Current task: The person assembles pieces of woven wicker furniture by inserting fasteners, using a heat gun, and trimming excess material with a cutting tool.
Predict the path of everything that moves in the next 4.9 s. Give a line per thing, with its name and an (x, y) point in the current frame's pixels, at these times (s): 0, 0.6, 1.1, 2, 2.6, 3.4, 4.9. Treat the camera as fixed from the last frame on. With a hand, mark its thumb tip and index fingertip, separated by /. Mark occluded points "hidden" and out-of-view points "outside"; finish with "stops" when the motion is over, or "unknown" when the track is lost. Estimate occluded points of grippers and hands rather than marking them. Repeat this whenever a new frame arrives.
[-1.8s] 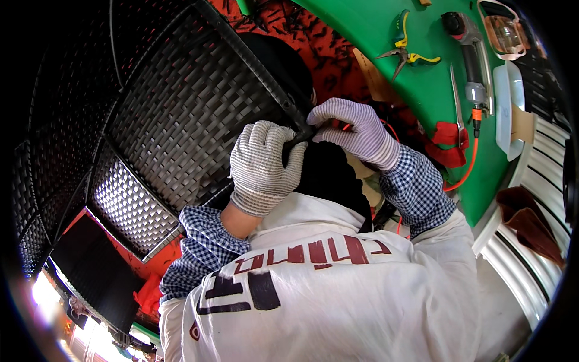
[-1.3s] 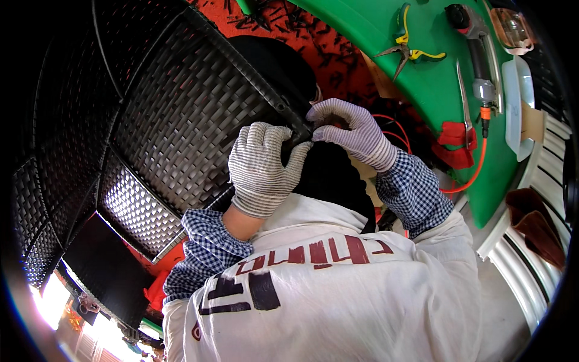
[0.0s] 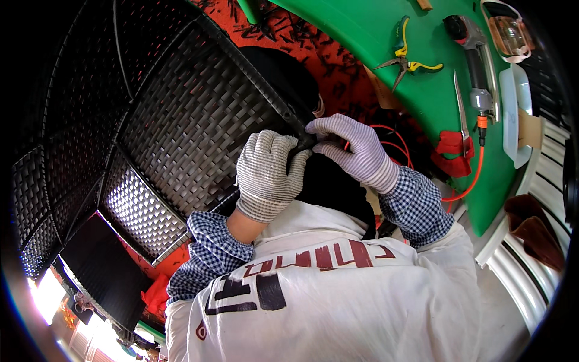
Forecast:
black woven wicker chair frame: (140, 118) (141, 120) (142, 115) (112, 95) (113, 88) (140, 125) (146, 137)
grey pneumatic staple gun: (474, 59) (474, 59) (474, 59) (477, 55) (464, 52) (472, 52) (475, 142)
right hand: (318, 149)/(312, 127) (319, 154)/(318, 142) (324, 144)/(321, 130) (457, 75)/(472, 67) (438, 53)/(464, 42) (467, 72)/(477, 62) (457, 180)/(459, 139)

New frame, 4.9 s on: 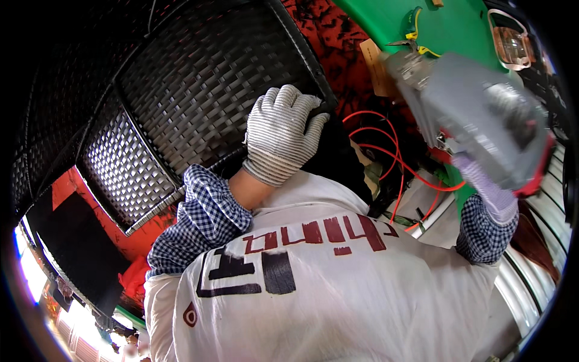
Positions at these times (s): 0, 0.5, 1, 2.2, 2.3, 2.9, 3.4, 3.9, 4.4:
black woven wicker chair frame: (149, 77) (152, 84) (155, 90) outside outside outside stops
grey pneumatic staple gun: (475, 118) (404, 143) (398, 147) (479, 101) (476, 100) (478, 112) stops
red-handled scissors: (461, 110) (461, 110) (461, 110) (461, 110) (461, 110) (461, 117) (458, 124) (458, 120) (456, 118)
right hand: (458, 151)/(458, 118) (415, 164)/(405, 119) (407, 159)/(396, 113) (467, 100)/(483, 104) (464, 101)/(482, 103) (441, 89)/(449, 88) stops

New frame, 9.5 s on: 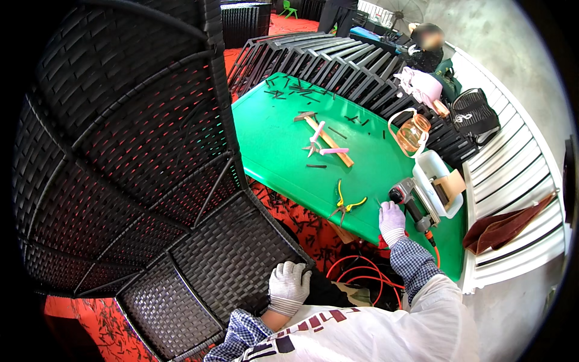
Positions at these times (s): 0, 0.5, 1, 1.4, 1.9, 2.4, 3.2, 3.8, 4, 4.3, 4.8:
black woven wicker chair frame: (165, 195) (166, 192) (184, 180) (188, 180) (227, 169) (240, 173) (212, 173) (192, 168) (187, 166) (198, 164) (190, 175)
red-handled scissors: (386, 224) (387, 226) (391, 228) (391, 233) (397, 236) (401, 238) (399, 234) (407, 242) stops
left hand: (308, 271)/(303, 265) (309, 272)/(304, 265) (336, 291)/(335, 283) (349, 295)/(348, 286) (351, 284)/(353, 276) (356, 285)/(357, 277) (356, 302)/(358, 291) (351, 296)/(354, 285) (355, 296)/(356, 284) (349, 294)/(348, 285) (339, 295)/(337, 286)
right hand: (379, 208)/(384, 205) (380, 211)/(384, 206) (382, 218)/(385, 214) (376, 223)/(382, 219) (373, 228)/(378, 225) (376, 232)/(380, 227) (384, 230)/(389, 225) (372, 207)/(385, 188) (348, 177)/(353, 150) (317, 156)/(318, 161) (309, 152)/(312, 157)

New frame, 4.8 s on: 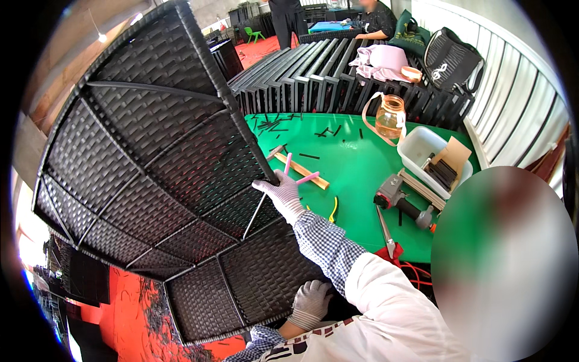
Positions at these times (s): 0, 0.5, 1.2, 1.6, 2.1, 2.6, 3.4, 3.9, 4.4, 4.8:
black woven wicker chair frame: (185, 208) (192, 198) (189, 199) (187, 198) (178, 207) (191, 203) (199, 209) (208, 211) (191, 206) (194, 200)
left hand: (331, 293)/(327, 284) (318, 302)/(316, 292) (323, 301)/(322, 292) (321, 301)/(320, 292) (316, 291)/(314, 283) (332, 298)/(330, 290) (318, 301)/(317, 291) (324, 305)/(325, 295) (331, 306)/(329, 297) (335, 303)/(332, 295)
right hand: (252, 181)/(264, 182) (257, 178)/(270, 181) (260, 181)/(274, 185) (257, 181)/(269, 185) (241, 181)/(254, 185) (267, 178)/(279, 181) (251, 186)/(265, 189) (261, 184)/(271, 183) (269, 183)/(285, 188) (270, 177)/(285, 183)

